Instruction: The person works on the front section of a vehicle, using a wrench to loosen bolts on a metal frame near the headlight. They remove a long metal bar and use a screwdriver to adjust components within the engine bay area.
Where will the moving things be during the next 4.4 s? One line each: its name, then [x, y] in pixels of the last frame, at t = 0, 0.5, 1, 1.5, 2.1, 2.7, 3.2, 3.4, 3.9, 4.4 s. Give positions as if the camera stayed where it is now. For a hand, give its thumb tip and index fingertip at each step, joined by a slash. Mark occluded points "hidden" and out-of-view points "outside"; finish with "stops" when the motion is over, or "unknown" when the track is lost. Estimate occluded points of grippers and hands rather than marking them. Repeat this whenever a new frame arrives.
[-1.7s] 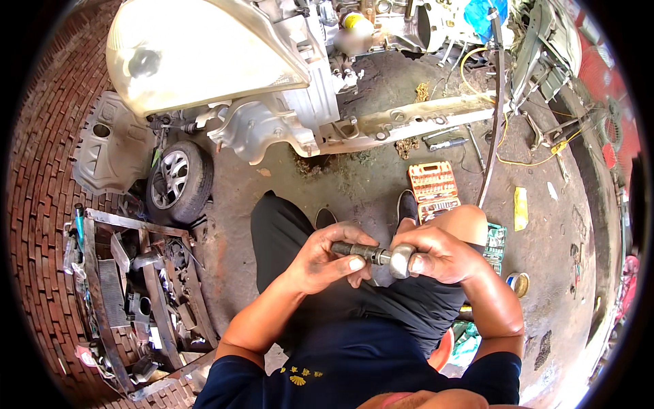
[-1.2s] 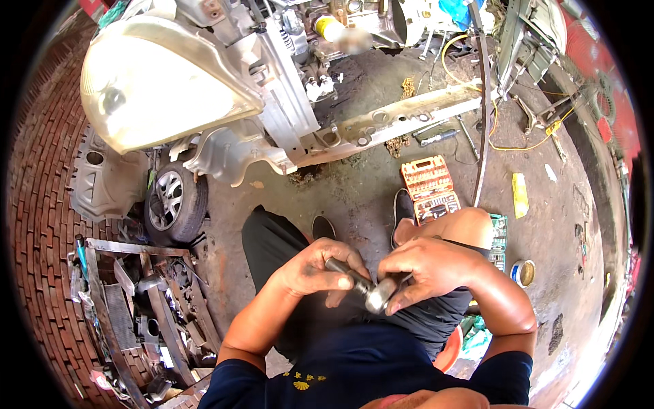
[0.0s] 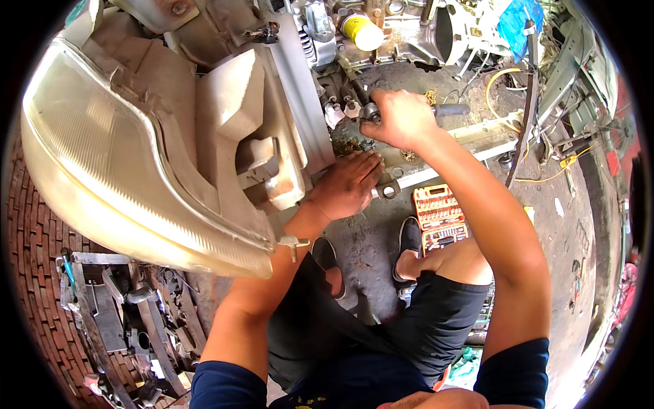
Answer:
ratchet wrench with dark grip: [427, 110] [427, 82] [429, 102] [423, 81] [445, 116] [414, 125] [407, 121] [413, 138] [422, 134] [407, 135]
dark deep socket: [361, 94] [361, 88] [360, 92] [354, 90] [381, 112] [358, 124] [355, 123] [357, 126] [362, 127] [356, 125]
left hand: [367, 186]/[383, 164] [366, 187]/[374, 168] [369, 189]/[375, 170] [368, 188]/[372, 169] [369, 189]/[371, 177] [368, 191]/[368, 176] [368, 191]/[368, 176] [366, 190]/[371, 173] [369, 188]/[372, 168] [378, 169]/[385, 147]
right hand: [368, 129]/[385, 111] [381, 117]/[382, 107] [371, 125]/[382, 108] [373, 119]/[382, 105] [393, 142]/[399, 123] [371, 151]/[377, 137] [371, 147]/[369, 137] [368, 147]/[375, 142] [368, 146]/[380, 129] [441, 135]/[439, 119]

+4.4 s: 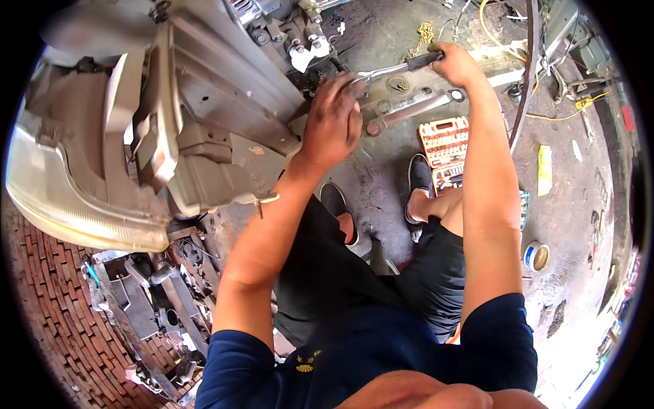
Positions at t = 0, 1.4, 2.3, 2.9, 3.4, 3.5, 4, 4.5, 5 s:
ratchet wrench with dark grip: [396, 69] [384, 51] hidden hidden [360, 42] [355, 52] [346, 60] [343, 66] [328, 68]
left hand: [359, 107]/[363, 82] [353, 85]/[348, 70] [327, 177]/[318, 149] [320, 132]/[313, 114] [343, 139]/[330, 114] [342, 141]/[331, 117] [356, 143]/[345, 126] [346, 140]/[340, 136] [340, 125]/[331, 111]
right hand: [435, 65]/[431, 48] [419, 7]/[415, 14] [348, 23]/[353, 28] outside/[374, 8] outside outside/[373, 4] [378, 2]/[365, 15] [369, 7]/[363, 27] [338, 9]/[345, 25]

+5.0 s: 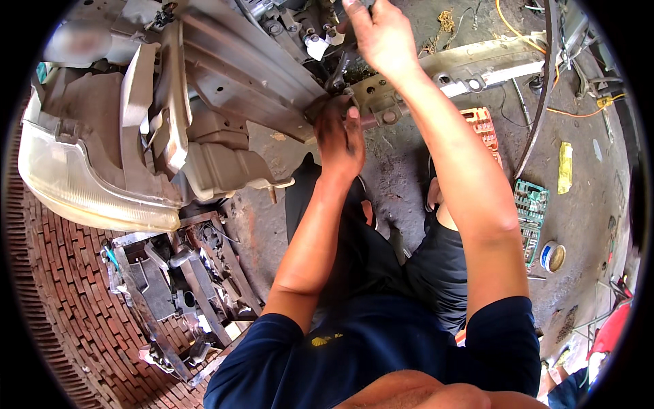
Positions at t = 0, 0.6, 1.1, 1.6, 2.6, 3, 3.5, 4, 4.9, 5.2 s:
ratchet wrench with dark grip: [344, 56] [327, 69] [365, 53] [362, 51] [355, 44] [370, 53] [359, 52] [358, 52] [360, 49] [358, 45]
left hand: [358, 112]/[349, 99] [353, 107]/[339, 89] [364, 117]/[334, 92] [361, 121]/[355, 99] [379, 114]/[344, 91] [378, 119]/[344, 94] [379, 118]/[346, 94] [375, 119]/[341, 95] [369, 111]/[345, 88] [362, 116]/[336, 91]
right hand: outside/[360, 14] [306, 5]/[326, 10] [391, 8]/[383, 24] [295, 28]/[309, 25] outside/[376, 5] [401, 3]/[402, 17] outside/[378, 7] outside/[378, 9] outside/[384, 17] [519, 5]/[540, 16]

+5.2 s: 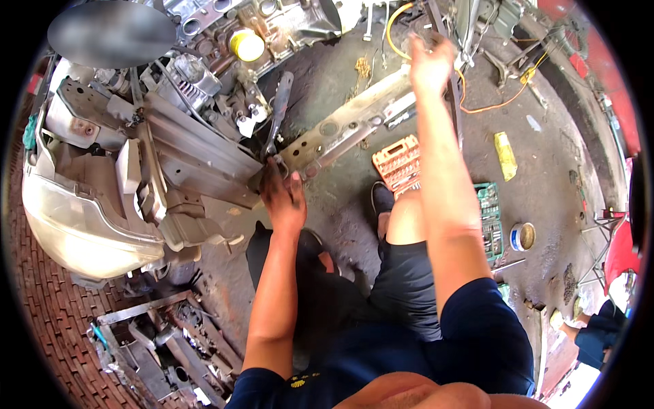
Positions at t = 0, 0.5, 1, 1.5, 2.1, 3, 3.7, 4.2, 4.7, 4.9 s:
long dark metal bar: [452, 77] [460, 50] [440, 64] [431, 69] [513, 169] stops
right hand: [409, 34]/[432, 34] [457, 65]/[470, 58] [438, 74]/[448, 60] [429, 81]/[441, 70] [311, 99]/[317, 96] [368, 354]/[305, 315] [345, 250]/[315, 243] [279, 163]/[265, 150] [271, 146]/[260, 134] [293, 117]/[303, 103]

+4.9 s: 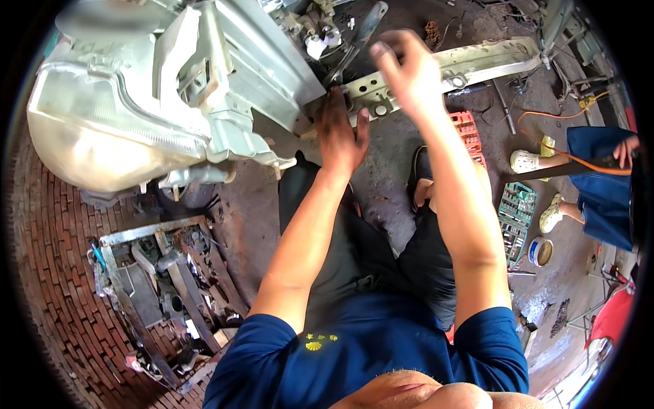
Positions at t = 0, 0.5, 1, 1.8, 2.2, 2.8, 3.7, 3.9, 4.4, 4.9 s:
ratchet wrench with dark grip: [355, 48] [318, 57] [341, 49] [353, 53] [352, 47] [363, 34] [331, 21] [318, 27] [356, 44] [360, 52]
left hand: [365, 114]/[339, 91] [362, 112]/[335, 89] [365, 112]/[337, 87] [362, 114]/[336, 89] [362, 113]/[339, 90] [346, 111]/[342, 100] [361, 110]/[337, 81] [366, 107]/[337, 75] [373, 101]/[327, 67] [378, 98]/[328, 64]
right hand: [371, 49]/[382, 38] [307, 9]/[321, 5] outside/[355, 10] [369, 3]/[374, 15] outside/[354, 9] outside outside outside [413, 9]/[407, 18] [412, 35]/[404, 39]

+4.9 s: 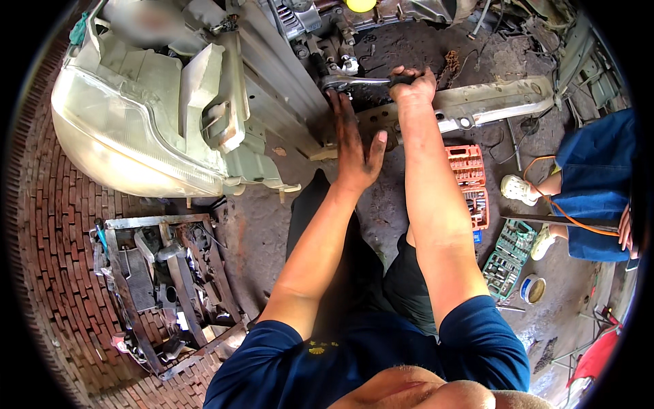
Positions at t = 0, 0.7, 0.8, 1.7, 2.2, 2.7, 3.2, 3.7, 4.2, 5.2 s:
ratchet wrench with dark grip: [375, 81] [360, 51] [362, 51] [375, 78] [342, 67] [367, 67] [362, 56] [371, 67] [374, 66] [364, 49]
left hand: [384, 134]/[341, 95] [385, 128]/[339, 92] [386, 126]/[339, 92] [393, 122]/[343, 89] [387, 120]/[337, 90] [397, 122]/[347, 88] [394, 118]/[347, 85] [396, 120]/[348, 86] [391, 121]/[346, 86] [396, 126]/[347, 87]
right hand: [427, 68]/[419, 72] outside/[389, 0] outside/[389, 2] [379, 84]/[404, 70] [363, 64]/[382, 44] [375, 73]/[406, 53] [380, 61]/[407, 42] [379, 76]/[408, 58] [377, 75]/[402, 51] [370, 61]/[397, 36]

